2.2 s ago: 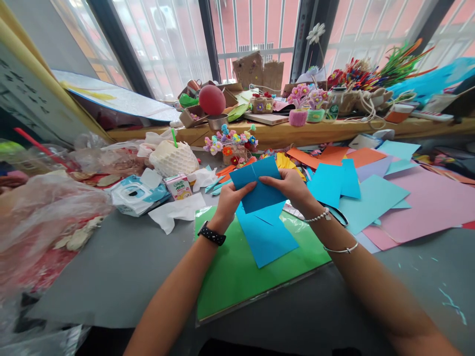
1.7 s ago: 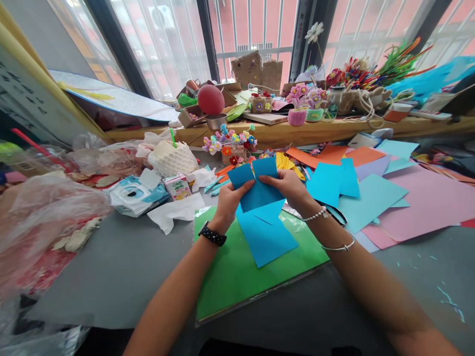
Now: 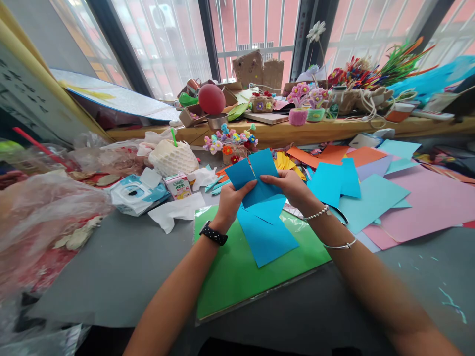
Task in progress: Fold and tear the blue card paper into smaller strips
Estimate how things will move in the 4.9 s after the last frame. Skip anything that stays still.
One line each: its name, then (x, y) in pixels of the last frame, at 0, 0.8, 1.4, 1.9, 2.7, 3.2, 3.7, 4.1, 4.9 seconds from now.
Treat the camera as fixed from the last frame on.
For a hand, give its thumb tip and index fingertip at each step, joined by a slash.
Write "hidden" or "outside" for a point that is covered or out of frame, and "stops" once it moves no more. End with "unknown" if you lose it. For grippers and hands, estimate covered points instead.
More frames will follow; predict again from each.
blue card paper torn into halves: (255, 178) (256, 181) (254, 174) (254, 172) (255, 170) (244, 171) (253, 164) (236, 166) (254, 176)
left hand: (255, 183)/(254, 178) (256, 185)/(256, 180) (256, 185)/(256, 180) (255, 184)/(255, 180) (258, 185)/(257, 183) (256, 183)/(256, 179) (260, 186)/(257, 188) (253, 181)/(251, 184) (261, 183)/(266, 194)
right hand: (262, 178)/(260, 180) (261, 179)/(258, 180) (260, 181)/(260, 181) (260, 180)/(262, 181) (262, 180)/(263, 180) (261, 180)/(263, 182) (261, 182)/(267, 187) (268, 177)/(271, 181) (262, 172)/(266, 186)

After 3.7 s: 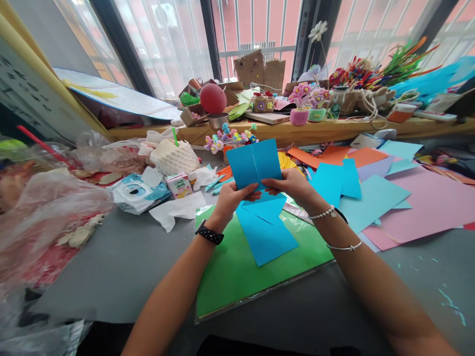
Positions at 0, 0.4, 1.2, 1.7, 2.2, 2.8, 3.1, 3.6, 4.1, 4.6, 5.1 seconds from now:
blue card paper torn into halves: (254, 164) (236, 167) (253, 176) (251, 180) (254, 179) (254, 181) (240, 176) (244, 183) (247, 183) (247, 183) (257, 196)
creased blue card paper square: (266, 207) (266, 207) (266, 207) (266, 207) (266, 207) (266, 207) (263, 202) (262, 204) (263, 214) (270, 186) (289, 144)
left hand: (260, 186)/(257, 188) (253, 181)/(251, 184) (261, 183)/(266, 194) (260, 186)/(265, 190) (266, 194)/(267, 190) (262, 186)/(267, 189) (241, 171)/(253, 183) (246, 175)/(251, 189) (247, 175)/(238, 193) (252, 180)/(243, 196) (260, 193)/(249, 206)
right hand: (261, 182)/(267, 187) (268, 178)/(271, 181) (262, 172)/(267, 186) (260, 176)/(260, 181) (256, 180)/(261, 163) (263, 170)/(255, 169) (265, 193)/(265, 183) (267, 200)/(269, 192) (264, 203)/(267, 197) (278, 174)/(283, 178) (301, 150)/(308, 154)

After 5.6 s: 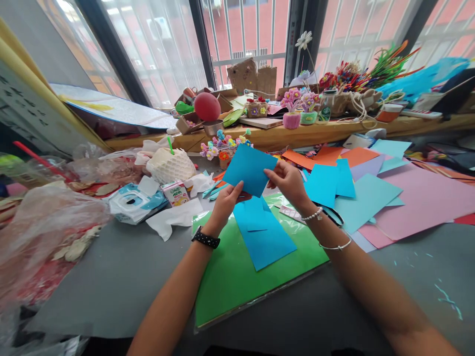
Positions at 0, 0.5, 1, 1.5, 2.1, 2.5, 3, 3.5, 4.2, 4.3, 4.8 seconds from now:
creased blue card paper square: (249, 169) (247, 174) (244, 179) (242, 181) (259, 191) stops
left hand: (245, 182)/(245, 190) (246, 184)/(250, 190) (242, 180)/(248, 184) (241, 181)/(243, 186) (255, 192)/(257, 196) (256, 193)/(256, 199) (257, 193)/(257, 199) (257, 194)/(255, 200) (257, 195)/(255, 200) (257, 194)/(254, 199) (254, 191)/(252, 194)
right hand: (266, 170)/(270, 172) (264, 179)/(251, 160) (261, 185)/(244, 177) (265, 184)/(245, 184) (259, 175)/(268, 189) (257, 177)/(265, 189) (258, 178)/(260, 186) (259, 177)/(260, 184) (258, 179)/(261, 184) stops

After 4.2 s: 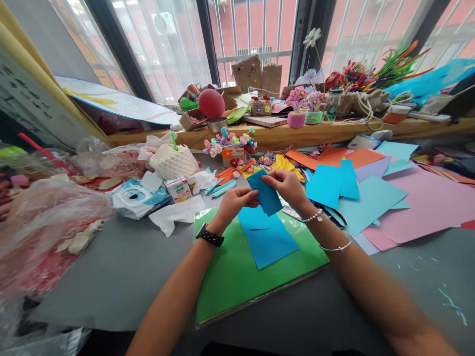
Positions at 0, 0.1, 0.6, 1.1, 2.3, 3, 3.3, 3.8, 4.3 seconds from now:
creased blue card paper square: (264, 192) (264, 192) (264, 192) (263, 191) (258, 187) (255, 182) (256, 186) (266, 199) (272, 195)
left hand: (261, 193)/(259, 198) (261, 192)/(258, 197) (258, 189)/(256, 192) (257, 189)/(255, 191) (255, 186)/(252, 191) (254, 185)/(251, 190) (252, 184)/(248, 191) (254, 186)/(253, 188) (257, 190)/(255, 189)
right hand: (262, 177)/(265, 182) (263, 177)/(266, 183) (263, 175)/(267, 185) (263, 175)/(267, 186) (259, 181)/(266, 187) (260, 185)/(267, 189) (261, 189)/(271, 193) (262, 187)/(268, 191) (266, 181)/(269, 185)

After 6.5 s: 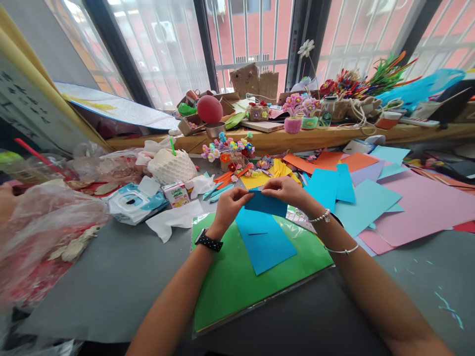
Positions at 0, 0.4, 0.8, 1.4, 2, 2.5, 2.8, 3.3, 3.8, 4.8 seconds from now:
creased blue card paper square: (266, 204) (267, 195) (258, 198) (258, 198) (260, 198) (253, 199) (254, 200) (255, 206) (259, 203) (252, 184)
right hand: (262, 193)/(261, 195) (265, 185)/(265, 187) (262, 189)/(268, 195) (262, 186)/(267, 190) (266, 178)/(260, 175) (263, 182)/(256, 177) (263, 181)/(257, 178) (261, 187)/(261, 191) (265, 183)/(265, 185) (262, 185)/(261, 187)

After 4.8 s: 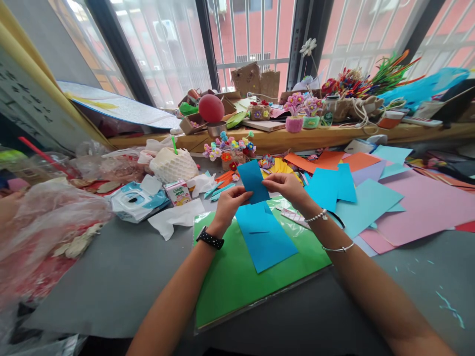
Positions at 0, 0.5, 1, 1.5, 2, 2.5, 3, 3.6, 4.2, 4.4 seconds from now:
creased blue card paper square: (254, 183) (255, 183) (249, 180) (252, 188) (261, 204) (260, 205) (260, 203) (266, 205) (266, 206) (259, 209)
left hand: (255, 193)/(252, 192) (259, 196)/(257, 198) (255, 193)/(252, 196) (252, 190)/(249, 190) (258, 202)/(256, 203) (258, 198)/(255, 203) (257, 197)/(253, 202) (257, 198)/(256, 201) (253, 193)/(254, 193) (258, 200)/(257, 202)
right hand: (263, 184)/(262, 186) (263, 183)/(263, 186) (261, 186)/(262, 192) (265, 185)/(265, 190) (265, 196)/(263, 200) (266, 193)/(265, 197) (274, 183)/(272, 188) (271, 193)/(271, 197) (274, 193)/(274, 197) (271, 202)/(272, 204)

